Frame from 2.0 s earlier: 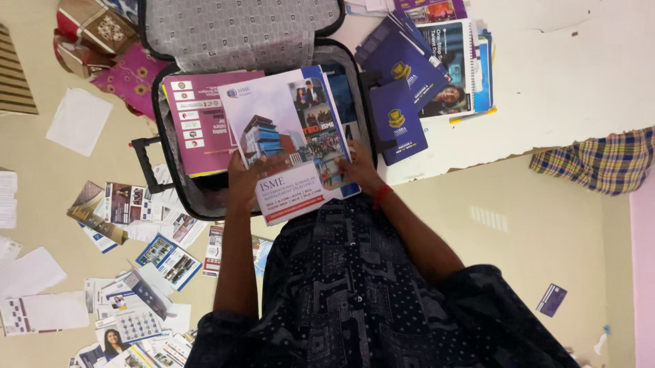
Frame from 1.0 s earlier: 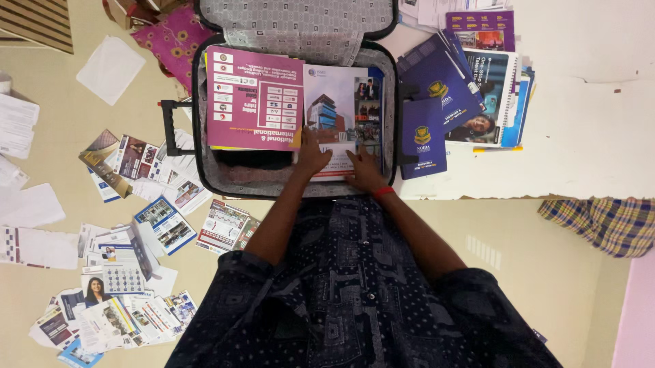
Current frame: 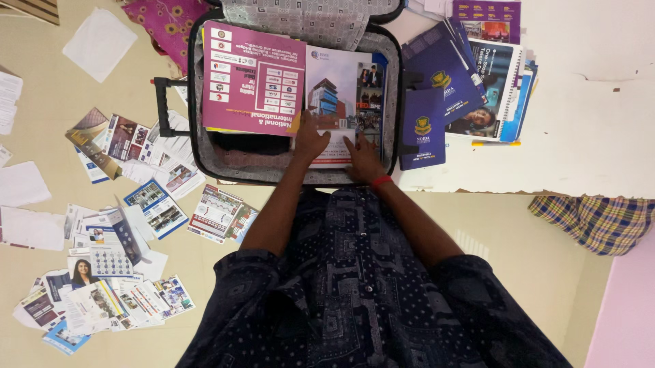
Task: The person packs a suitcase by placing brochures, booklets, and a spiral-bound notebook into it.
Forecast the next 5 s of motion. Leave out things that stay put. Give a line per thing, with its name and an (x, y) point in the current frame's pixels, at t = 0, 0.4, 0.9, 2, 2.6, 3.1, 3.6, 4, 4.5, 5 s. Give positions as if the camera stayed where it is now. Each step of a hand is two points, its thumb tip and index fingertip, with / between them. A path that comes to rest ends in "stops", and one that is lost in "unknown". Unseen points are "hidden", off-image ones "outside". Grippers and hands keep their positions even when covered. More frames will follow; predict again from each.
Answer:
white ISME brochure stack: (342, 108) (343, 108) (327, 109) (345, 107) (340, 106) (341, 106) (347, 107) (310, 73) stops
dark blue Noida booklet: (423, 128) (423, 128) (423, 128) (423, 128) (423, 128) (423, 128) (423, 128) (423, 128) (423, 128) (421, 86)
left hand: (330, 131)/(307, 106) (322, 125)/(325, 109) (300, 114)/(300, 93) (319, 130)/(304, 105) (314, 157)/(294, 127) (309, 165)/(296, 132) (320, 162)/(294, 130) (343, 175)/(343, 167) (374, 171)/(374, 165) (407, 129)/(404, 119)
right hand: (348, 169)/(347, 141) (341, 174)/(340, 129) (332, 178)/(330, 133) (352, 160)/(341, 137) (357, 152)/(350, 126) (352, 161)/(349, 131) (351, 158)/(353, 155) (378, 151)/(381, 145) (403, 171)/(404, 167) (430, 119)/(427, 118)

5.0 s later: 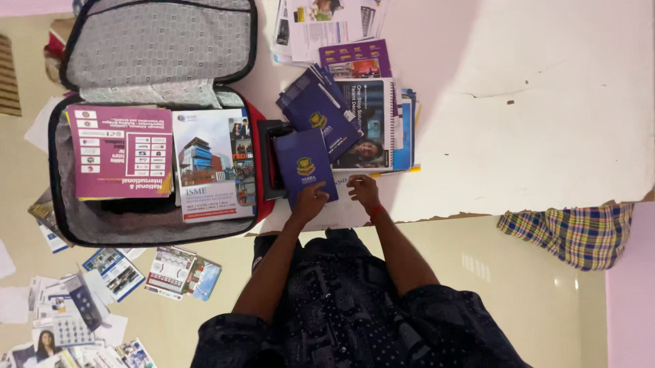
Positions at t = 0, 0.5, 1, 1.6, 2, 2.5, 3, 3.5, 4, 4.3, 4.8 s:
dark blue Noida booklet: (320, 121) (331, 118) (350, 129) (352, 186) (334, 202) (332, 206) (325, 194) (324, 187) (318, 197) (311, 195) (297, 186)
stack of dark blue leaflets: (330, 88) (342, 90) (354, 101) (346, 143) (338, 166) (336, 173) (324, 166) (329, 186) (329, 193) (338, 188) (350, 183)
left hand: (327, 194)/(325, 184) (328, 216)/(326, 210) (330, 206)/(329, 201) (344, 187)/(338, 177) (329, 206)/(325, 196) (328, 210)/(323, 199) (318, 195)/(312, 183) (310, 183)/(319, 171) (314, 187)/(330, 176) (306, 188)/(324, 180) (270, 185)/(308, 175)
right hand: (349, 180)/(347, 179) (353, 141)/(356, 144) (374, 147)/(376, 148) (383, 211)/(380, 200) (359, 164)/(360, 156) (361, 170)/(357, 154) (363, 185)/(353, 193) (327, 196)/(332, 187) (320, 202)/(331, 171) (343, 185)/(339, 170) (364, 186)/(359, 180)

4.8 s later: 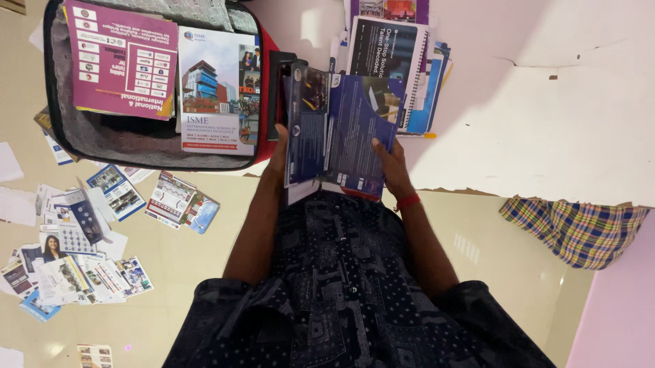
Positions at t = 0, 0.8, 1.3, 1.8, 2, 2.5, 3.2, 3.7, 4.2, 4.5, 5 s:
dark blue Noida booklet: (303, 128) (339, 144) (340, 159) (316, 146) (311, 132) (349, 100) (348, 92) stops
stack of dark blue leaflets: (360, 134) (356, 126) (371, 125) (406, 134) (424, 140) (414, 139) (284, 141) (273, 146) (351, 179) (379, 174) (389, 168)
left hand: (274, 122)/(316, 120) (311, 122)/(321, 119) (329, 141)/(331, 138) (298, 128)/(303, 127) (292, 113)/(286, 127) (347, 132)/(338, 118) (269, 146)/(271, 146) (260, 159)/(264, 155) (315, 177)/(332, 162) (347, 168)/(362, 158) (362, 174)/(370, 150)
right hand: (374, 140)/(369, 133) (382, 131)/(361, 135) (381, 125)/(383, 119) (445, 120)/(440, 118) (467, 128)/(463, 128) (453, 131)/(448, 132) (306, 139)/(303, 134) (290, 156)/(288, 153) (354, 179)/(356, 172) (394, 181)/(392, 172) (403, 175)/(407, 158)

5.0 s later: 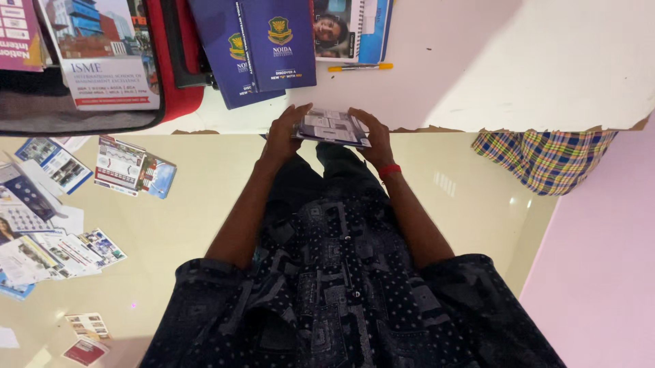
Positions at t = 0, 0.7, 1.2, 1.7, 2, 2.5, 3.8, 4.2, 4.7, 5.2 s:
stack of dark blue leaflets: (333, 128) (334, 129) (336, 134) (323, 116) (291, 132) (205, 145) (124, 58) (107, 48) (106, 76) (143, 78)
left hand: (303, 136)/(310, 106) (317, 133)/(319, 119) (313, 130)/(316, 120) (301, 127)/(306, 118) (268, 130)/(275, 126) (179, 144)/(186, 140) (121, 99)/(112, 81) (82, 80)/(47, 62) (48, 66)/(49, 49) (94, 70)/(71, 51)
right hand: (349, 136)/(352, 115) (350, 134)/(346, 121) (352, 131)/(350, 120) (342, 128)/(342, 98) (317, 138)/(308, 102) (219, 133)/(218, 112) (151, 67)/(153, 57) (141, 36)/(146, 16) (135, 59)/(137, 54) (179, 91)/(182, 78)

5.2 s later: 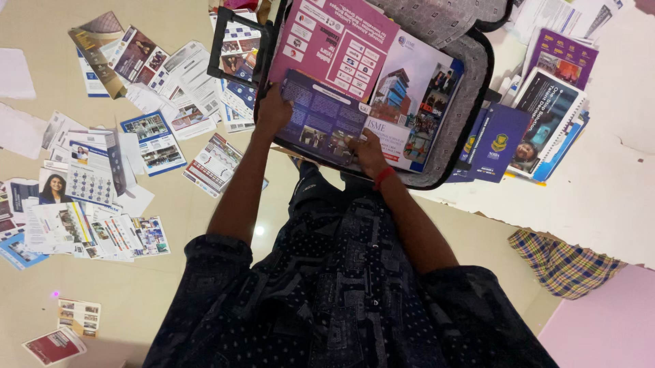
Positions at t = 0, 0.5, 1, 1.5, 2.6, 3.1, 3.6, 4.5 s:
stack of dark blue leaflets: (322, 120) (323, 114) (342, 91) (422, 101) (420, 107) (423, 107) (435, 155) (479, 207)
left hand: (291, 102)/(280, 82) (287, 105)/(273, 84) (301, 82)/(302, 66) (397, 67)/(397, 41) (402, 118)/(405, 100) (415, 111)/(410, 106) (418, 161)/(417, 149) (433, 149)/(414, 123)
right hand: (345, 140)/(348, 129) (345, 136)/(348, 123) (372, 107)/(373, 96) (421, 134)/(417, 130) (400, 142)/(392, 136) (417, 139)/(410, 139) (469, 199)/(470, 181) (485, 217)/(480, 212)

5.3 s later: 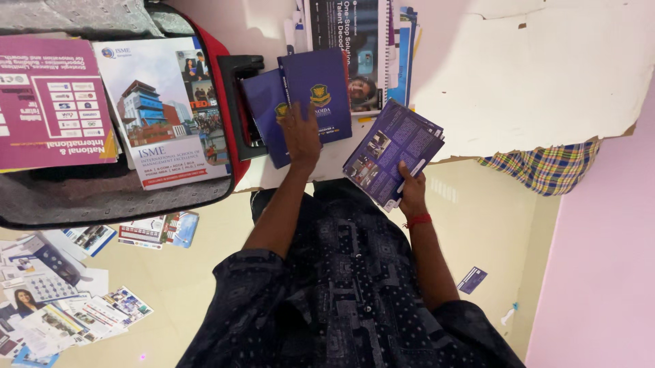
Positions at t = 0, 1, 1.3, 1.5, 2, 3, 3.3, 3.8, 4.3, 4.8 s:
dark blue Noida booklet: (272, 118) (272, 118) (272, 118) (272, 118) (272, 118) (262, 126) (261, 122) (266, 119) (266, 119) hidden
dark blue Noida booklet: (317, 97) (287, 114) (276, 114) (275, 117) (313, 112) (288, 117) (291, 118) (301, 115) (301, 115) hidden
stack of dark blue leaflets: (394, 153) (349, 124) (319, 109) (320, 110) hidden hidden hidden hidden hidden hidden
spiral-bound notebook: (350, 53) (350, 53) (350, 53) (350, 53) (350, 53) (350, 53) (350, 53) (373, 53) (385, 130) (90, 243)
left hand: (310, 129)/(309, 103) (285, 156)/(281, 146) (283, 157)/(279, 148) (286, 157)/(286, 153) (300, 150)/(284, 122) (284, 151)/(268, 151) (294, 160)/(265, 154) (329, 180)/(317, 159) (322, 166)/(315, 133) (218, 177)/(224, 155)
right hand: (403, 163)/(398, 158) (361, 128)/(359, 124) (330, 109)/(331, 105) (329, 113)/(336, 99) (350, 114)/(352, 117) (306, 126)/(317, 111) (359, 94)/(358, 90) (377, 96)/(384, 94) (386, 148)/(397, 145) (254, 237)/(246, 208)

